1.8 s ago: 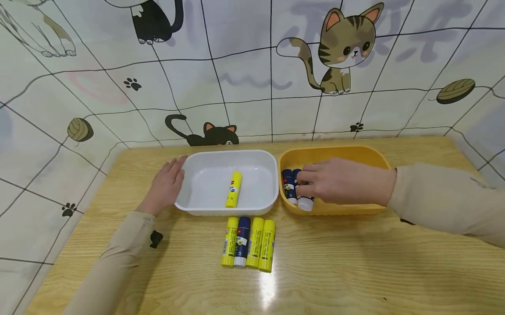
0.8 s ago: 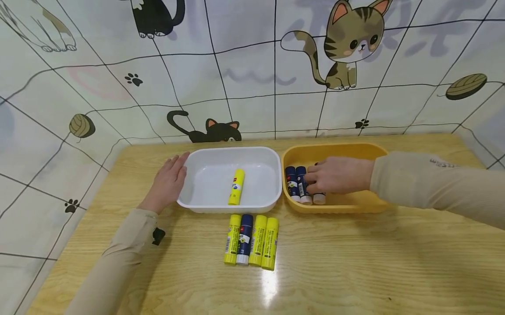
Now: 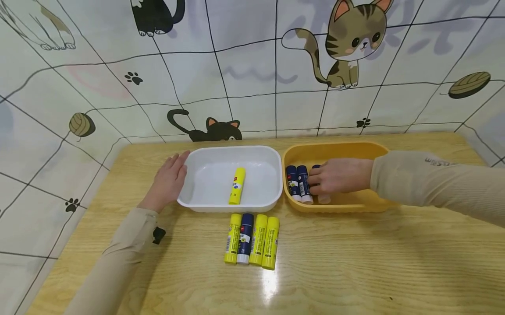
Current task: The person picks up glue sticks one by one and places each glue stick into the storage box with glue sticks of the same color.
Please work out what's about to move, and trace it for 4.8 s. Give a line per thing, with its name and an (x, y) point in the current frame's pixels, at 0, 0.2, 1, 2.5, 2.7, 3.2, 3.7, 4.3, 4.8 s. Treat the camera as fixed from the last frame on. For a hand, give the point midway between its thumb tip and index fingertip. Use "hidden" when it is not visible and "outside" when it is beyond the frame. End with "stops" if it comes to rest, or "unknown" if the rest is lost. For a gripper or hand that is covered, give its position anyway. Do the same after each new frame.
right hand: (324, 189) (324, 190) (324, 170) (306, 213) (303, 219) (294, 226) (280, 232) (271, 242) (272, 245)

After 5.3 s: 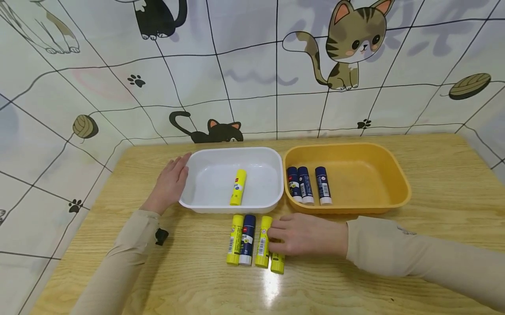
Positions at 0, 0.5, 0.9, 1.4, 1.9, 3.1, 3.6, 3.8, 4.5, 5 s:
yellow glue stick: (279, 249) (279, 250) (280, 249) (286, 245) (278, 234) (252, 197) (247, 191) (252, 189) (248, 189) (244, 190)
right hand: (278, 248) (280, 249) (282, 245) (289, 239) (283, 229) (259, 193) (254, 189) (257, 191) (258, 198) (242, 191)

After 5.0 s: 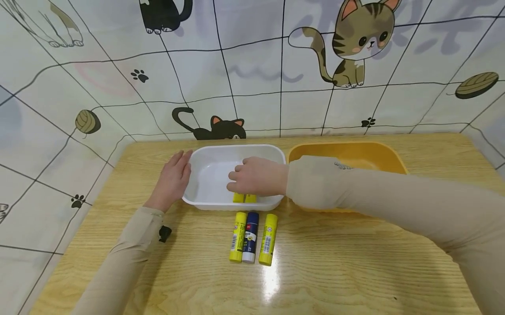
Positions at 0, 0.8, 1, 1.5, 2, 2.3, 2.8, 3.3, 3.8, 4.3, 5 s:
right hand: (245, 189) (251, 205) (257, 215) (266, 236) (264, 246) (264, 245) (267, 244) (273, 244) (275, 238) (275, 240) (269, 238)

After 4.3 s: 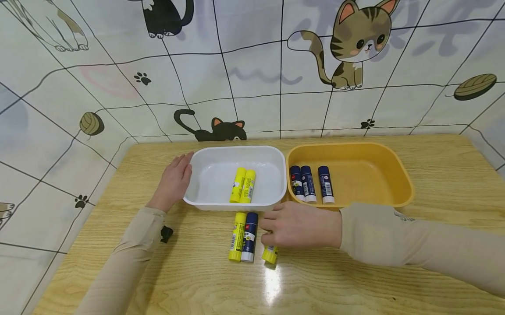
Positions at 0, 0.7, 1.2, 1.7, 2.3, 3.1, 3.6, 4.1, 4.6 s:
yellow glue stick: (272, 240) (267, 239) (265, 226) (270, 210) (268, 190) (263, 181) (267, 184) (270, 187) (271, 186)
right hand: (274, 240) (268, 238) (269, 224) (275, 208) (273, 189) (268, 182) (272, 186) (275, 189) (273, 190)

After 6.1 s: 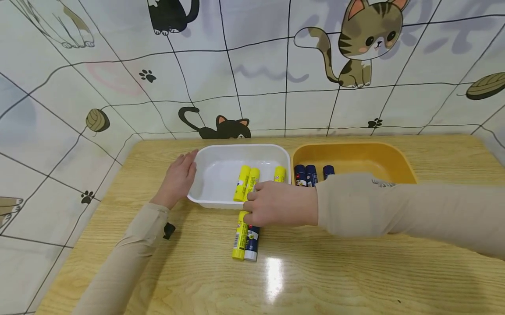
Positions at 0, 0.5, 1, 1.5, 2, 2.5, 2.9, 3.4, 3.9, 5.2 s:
dark blue glue stick: (252, 239) (252, 239) (251, 241) (255, 239) (258, 246) (263, 252) (267, 255) (273, 254) (279, 248) (305, 225)
right hand: (262, 223) (258, 235) (255, 237) (252, 238) (254, 246) (261, 253) (266, 256) (274, 253) (282, 246) (312, 218)

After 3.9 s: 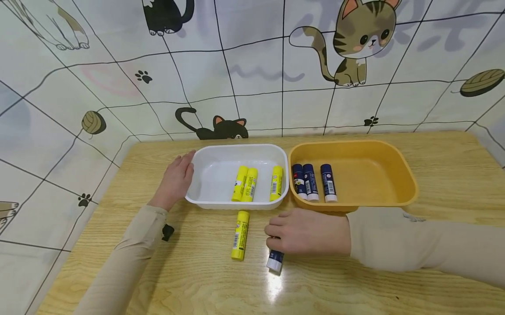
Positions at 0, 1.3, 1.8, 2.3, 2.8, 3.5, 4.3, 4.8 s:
dark blue glue stick: (278, 247) (303, 223) (311, 209) (321, 187) (324, 184) (322, 183) (324, 185) (336, 190)
right hand: (280, 245) (310, 216) (315, 201) (325, 180) (329, 178) (326, 183) (324, 181) (322, 175)

